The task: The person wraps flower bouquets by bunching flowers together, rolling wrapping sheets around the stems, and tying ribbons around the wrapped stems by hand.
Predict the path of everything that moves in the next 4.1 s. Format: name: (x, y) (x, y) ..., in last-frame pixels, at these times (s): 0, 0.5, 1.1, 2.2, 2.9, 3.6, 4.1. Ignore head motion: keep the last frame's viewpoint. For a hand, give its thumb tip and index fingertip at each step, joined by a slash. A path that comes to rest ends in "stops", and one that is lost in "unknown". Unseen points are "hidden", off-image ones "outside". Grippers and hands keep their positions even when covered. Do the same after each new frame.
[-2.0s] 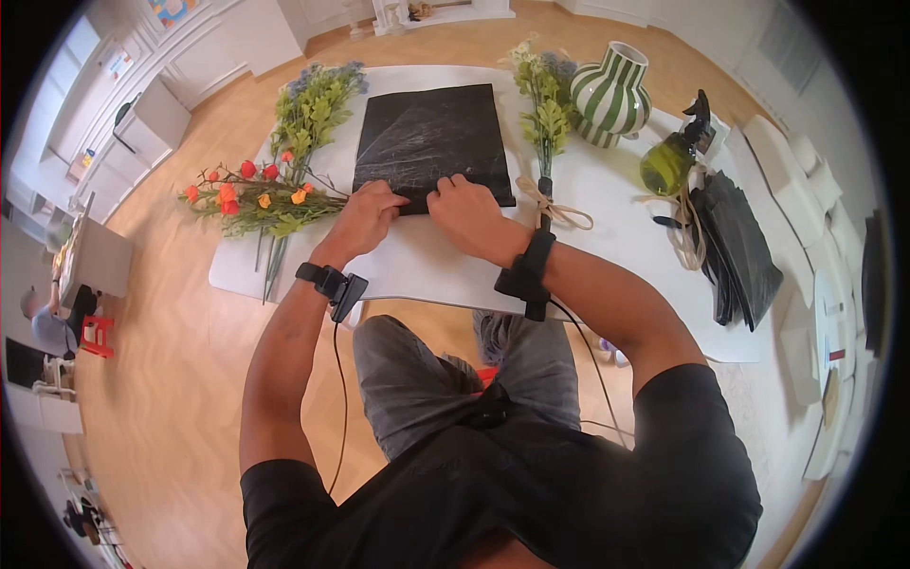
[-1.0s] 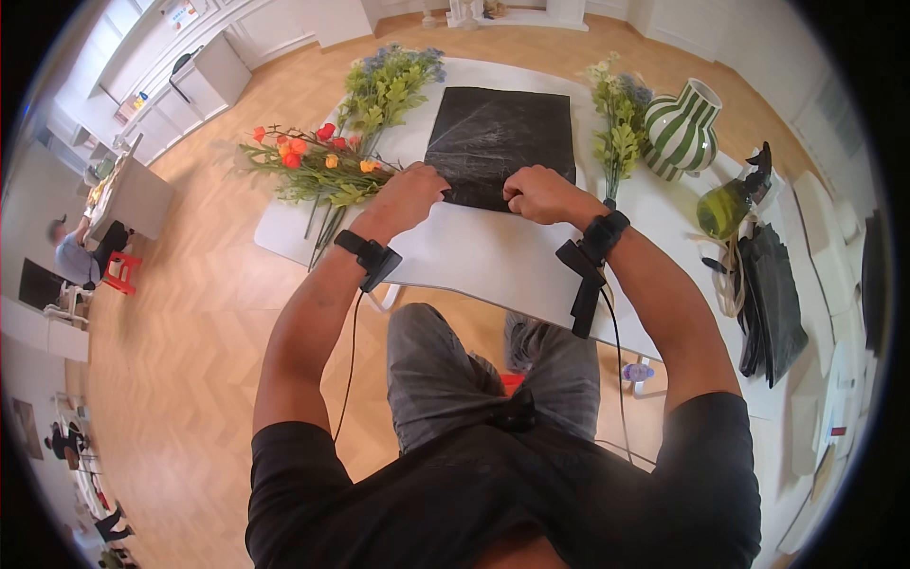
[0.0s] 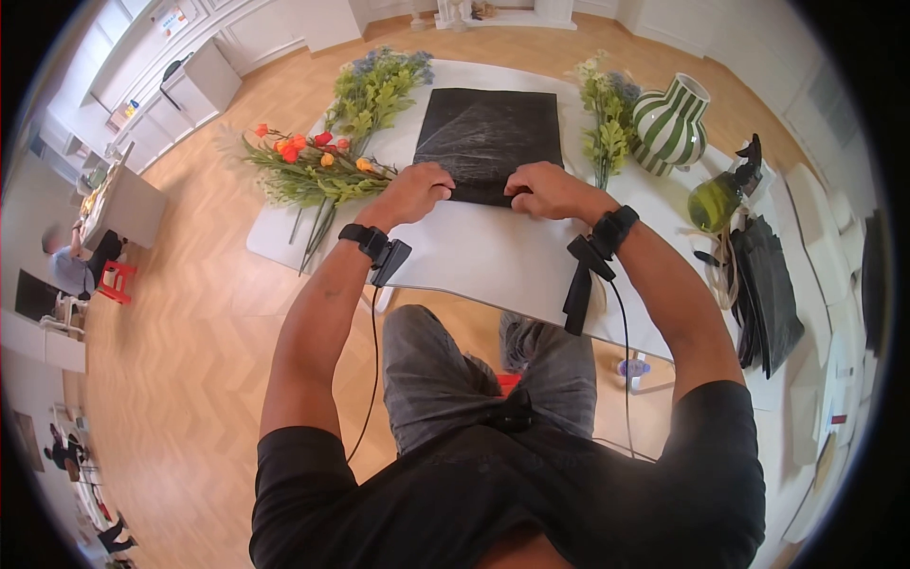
bunch of red and orange flowers: (316, 168) (318, 175) (323, 175) (321, 170) (326, 163) (321, 157) (327, 150)
left hand: (446, 193)/(448, 189) (447, 198)/(449, 193) (443, 199)/(448, 190) (436, 194)/(443, 187) (454, 187)/(459, 180) (457, 187)/(455, 183) (463, 174)/(458, 170)
right hand: (520, 206)/(513, 195) (524, 216)/(521, 207) (526, 211)/(529, 206) (521, 211)/(520, 203) (527, 209)/(528, 195) stops

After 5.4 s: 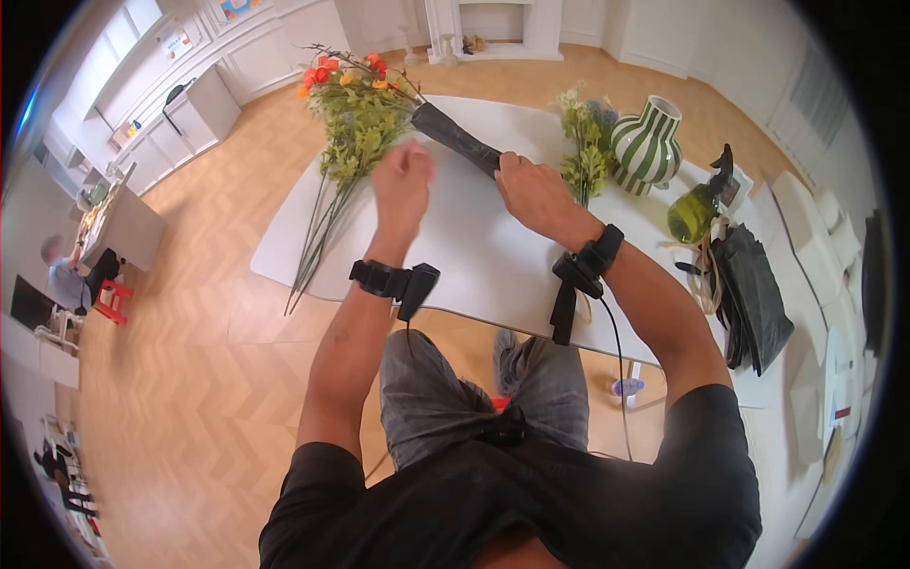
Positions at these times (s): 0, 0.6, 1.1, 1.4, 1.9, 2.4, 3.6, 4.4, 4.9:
black wrapping sheet: (462, 142) (497, 128) (517, 127) (498, 128) (503, 133) (510, 157) (530, 200) (477, 205) (450, 245)
bunch of red and orange flowers: (355, 85) (322, 87) (313, 120) (313, 117) (304, 135) (291, 128) (322, 126) (312, 131) (286, 143)
left hand: (419, 145)/(411, 138) (412, 116)/(430, 106) (415, 122)/(425, 111) (419, 120)/(428, 108) (422, 127)/(426, 105) (409, 144)/(420, 122) (424, 166)/(441, 146) (436, 150)/(447, 138) (375, 146)/(402, 124)
right hand: (504, 177)/(514, 177) (473, 209)/(496, 209) (504, 206)/(515, 203) (506, 211)/(516, 202) (520, 217)/(527, 197) (637, 138)/(625, 127) (669, 134)/(608, 128) (517, 258)/(516, 241) (609, 206)/(593, 154)

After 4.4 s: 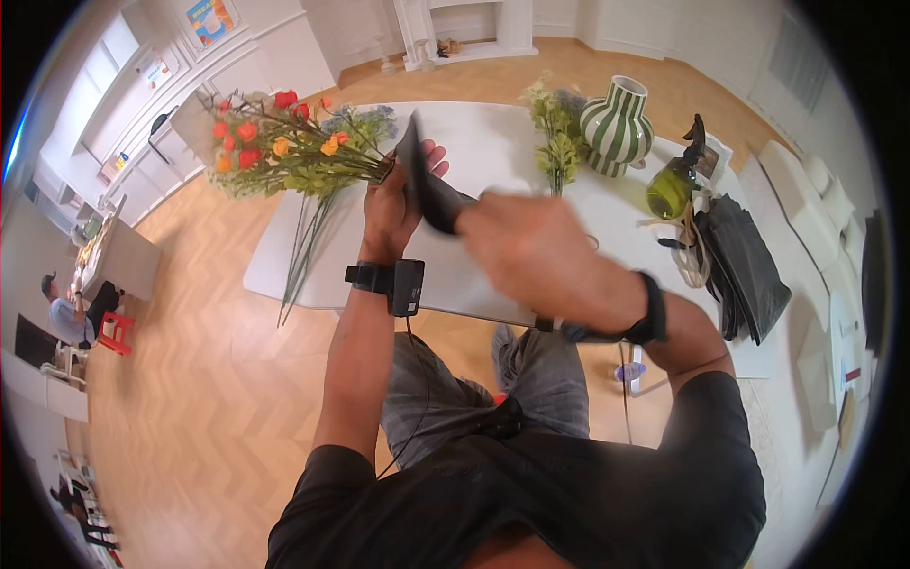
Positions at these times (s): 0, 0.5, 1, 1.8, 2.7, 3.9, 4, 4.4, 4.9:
black wrapping sheet: (444, 202) (424, 243) (465, 176) (465, 142) (444, 191) stops
bunch of red and orange flowers: (287, 149) (263, 163) (285, 165) (280, 183) (289, 244) (293, 243) stops
left hand: (404, 155)/(414, 142) (345, 158)/(368, 134) (381, 159)/(394, 147) (376, 166)/(382, 157) (382, 211)/(388, 215) (414, 234)/(416, 227) (415, 234)/(411, 223) (414, 241)/(404, 222) (414, 234)/(412, 226)
right hand: (481, 246)/(478, 231) (570, 188)/(548, 139) (533, 253)/(510, 214) (505, 232)/(509, 215) (461, 237)/(458, 227) stops

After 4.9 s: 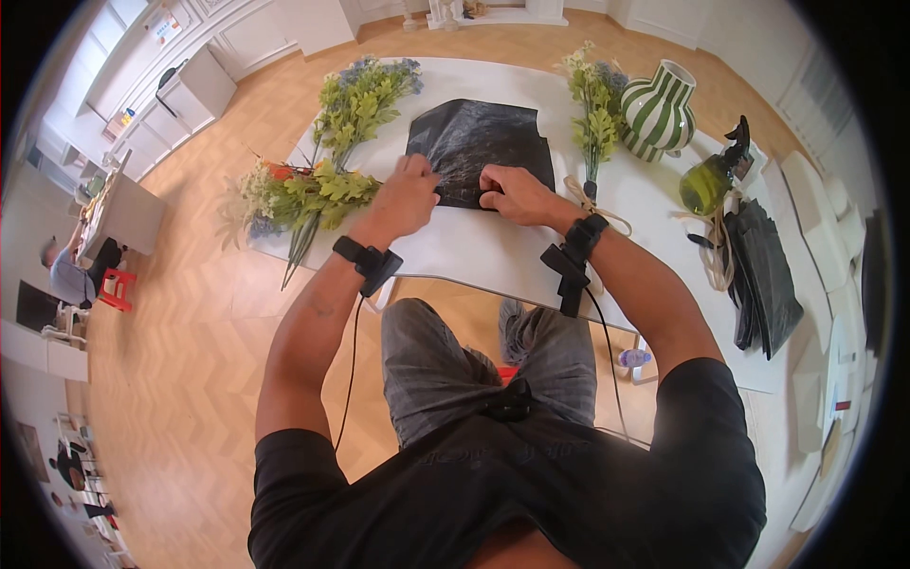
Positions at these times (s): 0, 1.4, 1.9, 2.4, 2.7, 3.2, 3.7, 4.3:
black wrapping sheet: (476, 152) (476, 152) (457, 161) (480, 125) (494, 123) (496, 160) (506, 184) (444, 227)
bunch of red and orange flowers: (301, 193) (303, 186) (295, 188) (261, 172) (268, 156) (269, 148) (291, 135) (291, 159)
left hand: (435, 197)/(432, 188) (430, 182)/(430, 162) (414, 189)/(421, 190) (418, 172)/(414, 151) (431, 169)/(424, 133) (435, 190)/(435, 149) (441, 202)/(449, 165) (408, 163)/(430, 157)
right hand: (486, 198)/(491, 194) (499, 207)/(490, 191) (487, 211)/(483, 194) (506, 221)/(496, 200) (508, 222)/(502, 201) (563, 125)/(590, 62) (561, 165)/(546, 146) (476, 289)/(469, 262)

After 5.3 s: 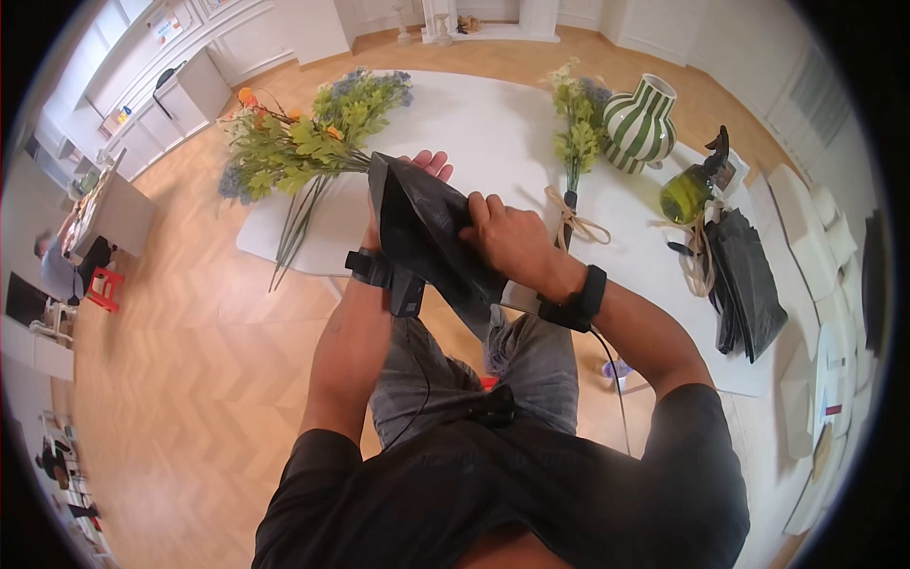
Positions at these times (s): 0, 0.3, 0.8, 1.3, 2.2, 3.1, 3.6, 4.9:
black wrapping sheet: (438, 239) (434, 232) (456, 196) (478, 191) (503, 210) (436, 206) (441, 247) (480, 220)
bunch of red and orange flowers: (287, 149) (284, 137) (291, 118) (296, 105) (310, 73) (358, 80) (317, 84) (322, 101)
left hand: (391, 163)/(411, 161) (387, 158)/(426, 155) (409, 155)/(429, 151) (414, 167)/(426, 143) (422, 158)/(431, 136) (426, 158)/(450, 157) (397, 146)/(416, 147) (407, 160)/(410, 141)
right hand: (466, 235)/(481, 212) (462, 217)/(478, 212) (465, 229)/(462, 216) (491, 250)/(457, 240) (544, 193)/(511, 184) (429, 259)/(423, 225) (495, 234)/(482, 245) (504, 254)/(456, 250)

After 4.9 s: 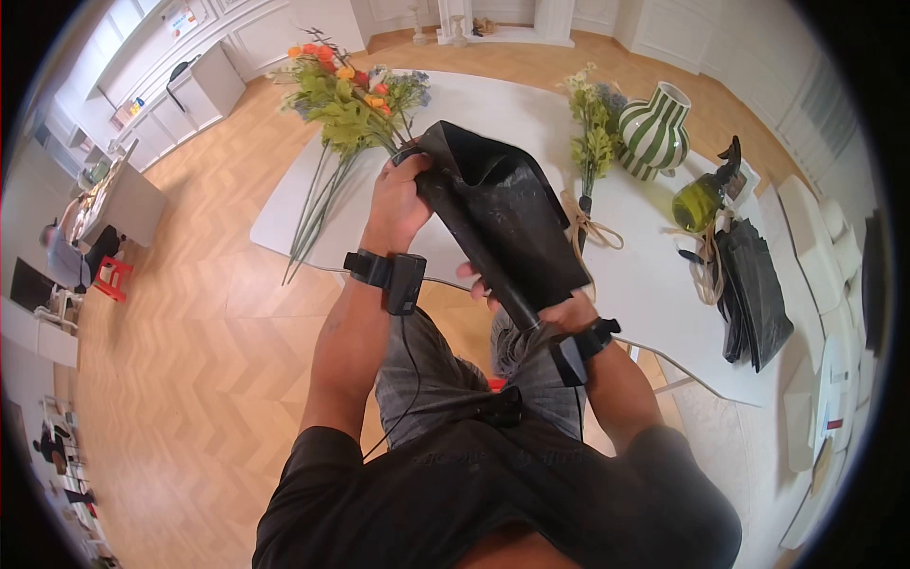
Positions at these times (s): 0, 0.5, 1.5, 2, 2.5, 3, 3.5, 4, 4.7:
black wrapping sheet: (498, 220) (474, 205) (465, 244) (471, 231) (464, 231) (473, 223) (466, 229) (480, 233) (477, 229)
bunch of red and orange flowers: (344, 97) (342, 86) (406, 67) (389, 58) (374, 67) (368, 66) (386, 67) (409, 73) (401, 73)
left hand: (427, 159)/(429, 140) (424, 157)/(432, 144) (448, 144)/(468, 153) (451, 142)/(466, 144) (443, 148)/(452, 151) (448, 160)/(465, 149) (457, 170)/(469, 164) (456, 152)/(467, 151) (468, 162)/(460, 161)
right hand: (522, 254)/(474, 249) (512, 294)/(494, 228) (438, 218)/(446, 211) (480, 232)/(475, 258) (466, 252)/(471, 267) (504, 244)/(479, 279) (469, 235)/(466, 245) (497, 221)/(459, 256) (461, 253)/(464, 264)

